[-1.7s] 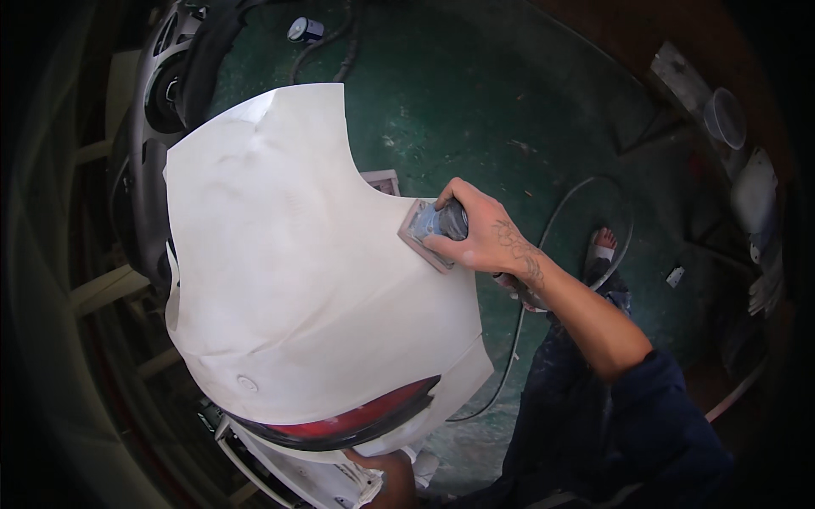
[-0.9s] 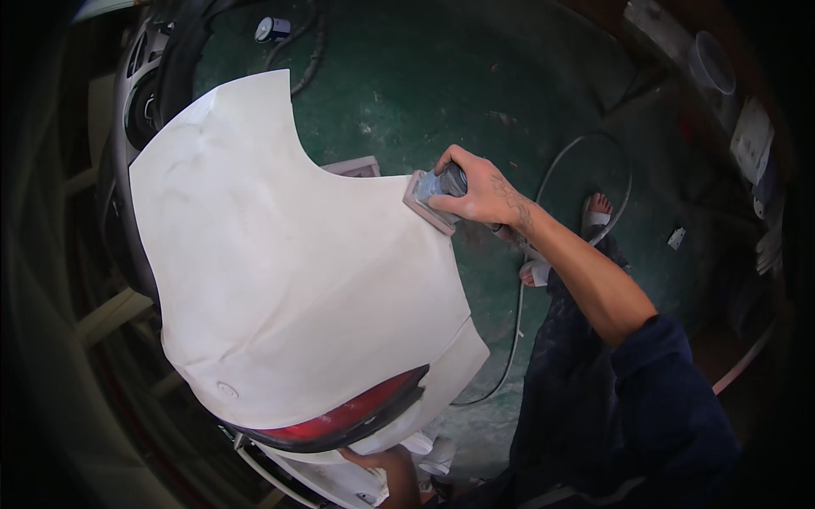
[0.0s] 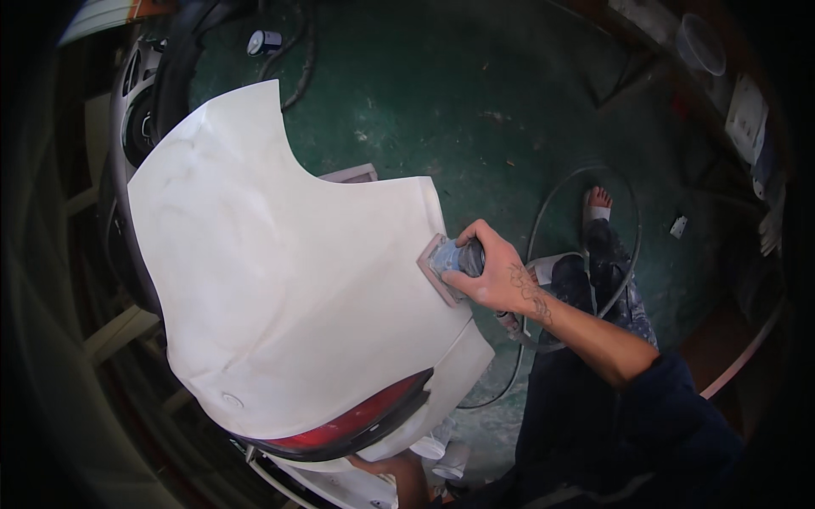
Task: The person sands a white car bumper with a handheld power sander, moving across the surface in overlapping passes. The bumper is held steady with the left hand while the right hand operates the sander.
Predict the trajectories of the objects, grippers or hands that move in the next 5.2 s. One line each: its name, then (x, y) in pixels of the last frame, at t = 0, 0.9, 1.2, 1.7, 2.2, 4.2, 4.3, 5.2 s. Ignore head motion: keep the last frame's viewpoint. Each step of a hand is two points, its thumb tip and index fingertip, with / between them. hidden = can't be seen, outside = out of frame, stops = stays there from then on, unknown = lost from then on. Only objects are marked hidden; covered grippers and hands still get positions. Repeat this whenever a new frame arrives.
blue-grey handheld power sander: (450, 262) (448, 291) (422, 190) (368, 237) (286, 253) (250, 97) (246, 101) (168, 190)
left hand: (356, 441)/(339, 440) (345, 454)/(344, 426) (346, 451)/(342, 426) (358, 451)/(354, 425) (380, 452)/(378, 432) (363, 431)/(344, 453) (355, 415)/(326, 439) (373, 402)/(326, 437)
right hand: (448, 269)/(464, 237) (444, 291)/(463, 265) (412, 188)/(439, 169) (368, 258)/(384, 210) (305, 263)/(279, 224) (267, 99)/(243, 87) (261, 99)/(239, 89) (166, 192)/(167, 183)

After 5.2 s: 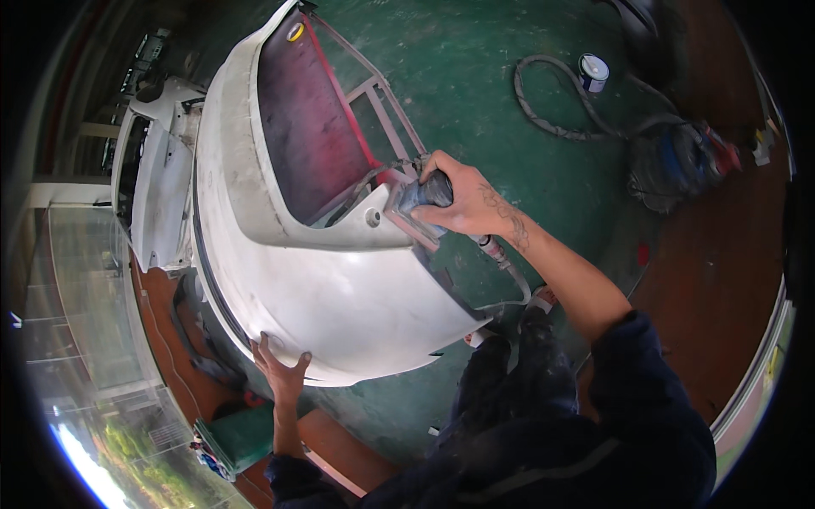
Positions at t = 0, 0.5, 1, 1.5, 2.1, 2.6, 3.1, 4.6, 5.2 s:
blue-grey handheld power sander: (420, 201) (417, 204) (438, 216) (442, 256) (434, 254) (453, 294) (473, 311) (486, 323) (481, 306)
left hand: (307, 359)/(261, 335) (310, 361)/(263, 340) (320, 360)/(270, 338) (310, 360)/(263, 338) (299, 357)/(251, 336) (295, 357)/(247, 337) (294, 356)/(247, 336) (278, 338)/(238, 319) (270, 337)/(234, 317)
right hand: (418, 215)/(428, 181) (419, 220)/(423, 182) (438, 230)/(440, 195) (447, 274)/(456, 234) (434, 272)/(447, 232) (455, 314)/(469, 280) (474, 324)/(488, 296) (485, 339)/(500, 315) (480, 323)/(493, 292)

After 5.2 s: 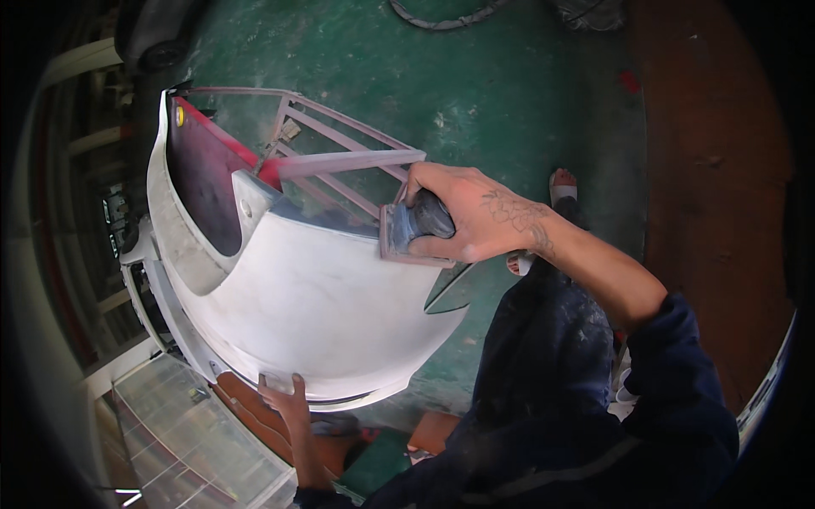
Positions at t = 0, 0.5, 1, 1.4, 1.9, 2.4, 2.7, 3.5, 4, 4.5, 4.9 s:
blue-grey handheld power sander: (415, 227) (452, 221) (410, 210) (488, 227) (463, 206) (457, 213) (434, 223) (467, 207) (396, 229) (348, 203) (264, 178)
left hand: (295, 377)/(257, 375) (284, 390)/(253, 381) (281, 389)/(249, 381) (274, 387)/(250, 379) (276, 389)/(251, 383) (287, 392)/(255, 382) (295, 398)/(258, 387) (303, 400)/(261, 395) (309, 400)/(266, 394) (320, 402)/(274, 398) (336, 394)/(284, 395)
right hand: (424, 248)/(423, 201) (458, 239)/(458, 201) (410, 225)/(421, 193) (485, 226)/(493, 208) (460, 215)/(479, 190) (457, 227)/(474, 195) (439, 241)/(448, 200) (472, 219)/(462, 200) (414, 252)/(400, 206) (369, 228)/(349, 177) (283, 192)/(265, 148)

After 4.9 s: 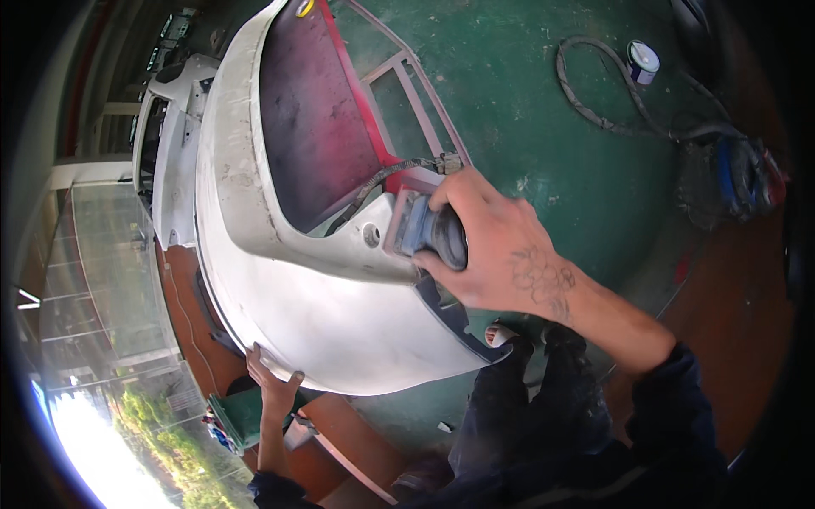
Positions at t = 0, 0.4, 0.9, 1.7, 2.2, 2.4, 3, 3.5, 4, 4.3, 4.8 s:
blue-grey handheld power sander: (423, 229) (426, 227) (385, 235) (253, 269) (284, 271) (247, 280) (229, 228) (310, 379) (250, 306) (289, 347) (245, 297)
left hand: (303, 374)/(252, 347) (331, 374)/(274, 344) (438, 371)/(402, 367) (517, 311)/(518, 280) (488, 306)/(490, 271) (487, 293)/(495, 257) (500, 272)/(511, 236) (513, 282)/(527, 245) (500, 273)/(511, 238) (505, 269)/(516, 234) (495, 313)/(497, 275)
right hand: (430, 256)/(448, 204) (449, 253)/(424, 197) (414, 234)/(364, 219) (271, 256)/(239, 266) (305, 257)/(268, 271) (260, 271)/(231, 276) (228, 243)/(211, 232) (324, 379)/(313, 382) (256, 311)/(247, 317) (298, 351)/(289, 356) (253, 298)/(240, 304)

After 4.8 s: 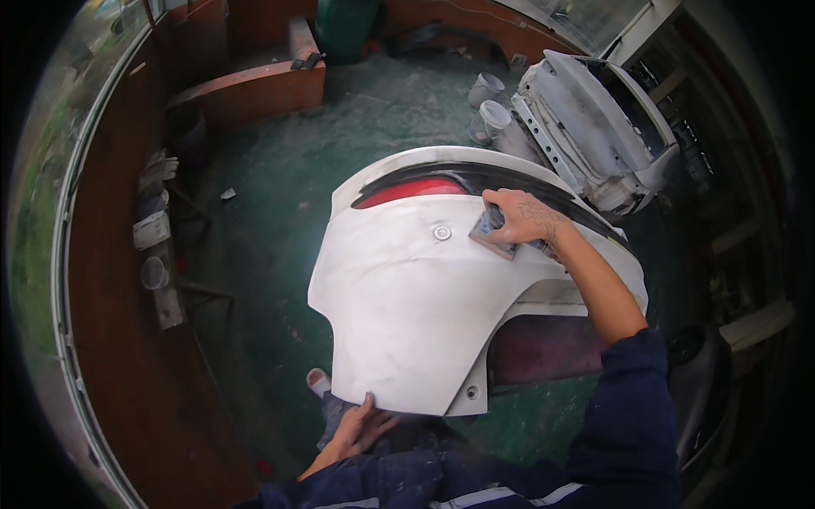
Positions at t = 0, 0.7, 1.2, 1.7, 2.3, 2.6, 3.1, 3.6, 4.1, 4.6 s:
blue-grey handheld power sander: (494, 227) (489, 241) (506, 231) (546, 228) (496, 218) (508, 225) (571, 245) (546, 240) (593, 263) (585, 256)
left hand: (368, 394)/(383, 395) (355, 387)/(366, 392) (345, 401)/(345, 406) (368, 397)/(376, 390) (368, 397)/(374, 387) (366, 397)/(372, 386) (361, 388)/(372, 375) (327, 392)/(333, 387) (334, 388)/(341, 370) (344, 391)/(350, 373)
right hand: (490, 239)/(492, 210) (488, 246)/(498, 225) (496, 233)/(509, 209) (545, 235)/(546, 211) (500, 227)/(485, 203) (511, 236)/(501, 211) (570, 253)/(570, 231) (548, 243)/(547, 220) (590, 257)/(596, 238) (580, 250)/(587, 233)

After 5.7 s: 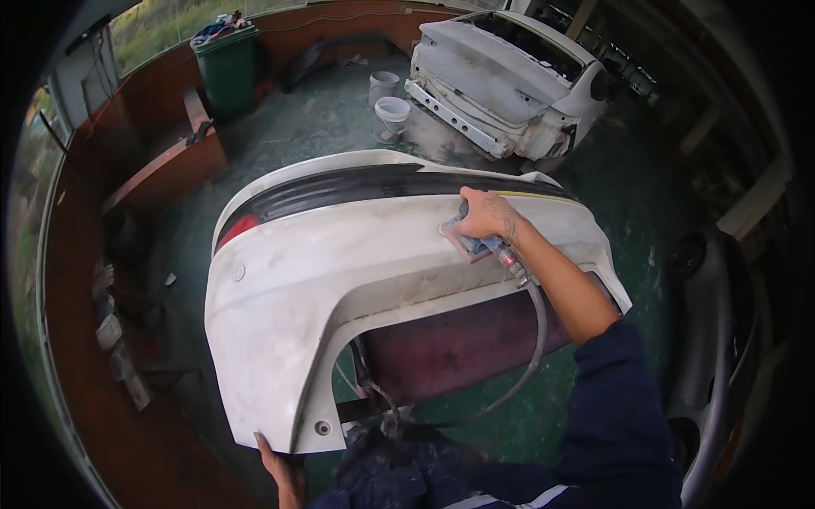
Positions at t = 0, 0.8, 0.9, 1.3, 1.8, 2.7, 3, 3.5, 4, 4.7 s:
blue-grey handheld power sander: (469, 233) (498, 233) (498, 235) (357, 272) (509, 263) (391, 292) (491, 274) (523, 265) (477, 256) (523, 240)
left hand: (253, 435)/(268, 418) (262, 424)/(274, 410) (263, 421)/(278, 407) (261, 428)/(280, 411) (262, 435)/(271, 427) (263, 431)/(268, 419) (256, 432)/(261, 421) (253, 428)/(256, 416) (249, 428)/(256, 417) (241, 430)/(243, 421)
right hand: (453, 232)/(463, 206) (485, 231)/(505, 209) (489, 235)/(506, 211) (362, 293)/(353, 279) (513, 279)/(507, 272) (387, 320)/(384, 313) (489, 290)/(487, 287) (526, 283)/(519, 279) (480, 278)/(474, 270) (522, 248)/(531, 225)

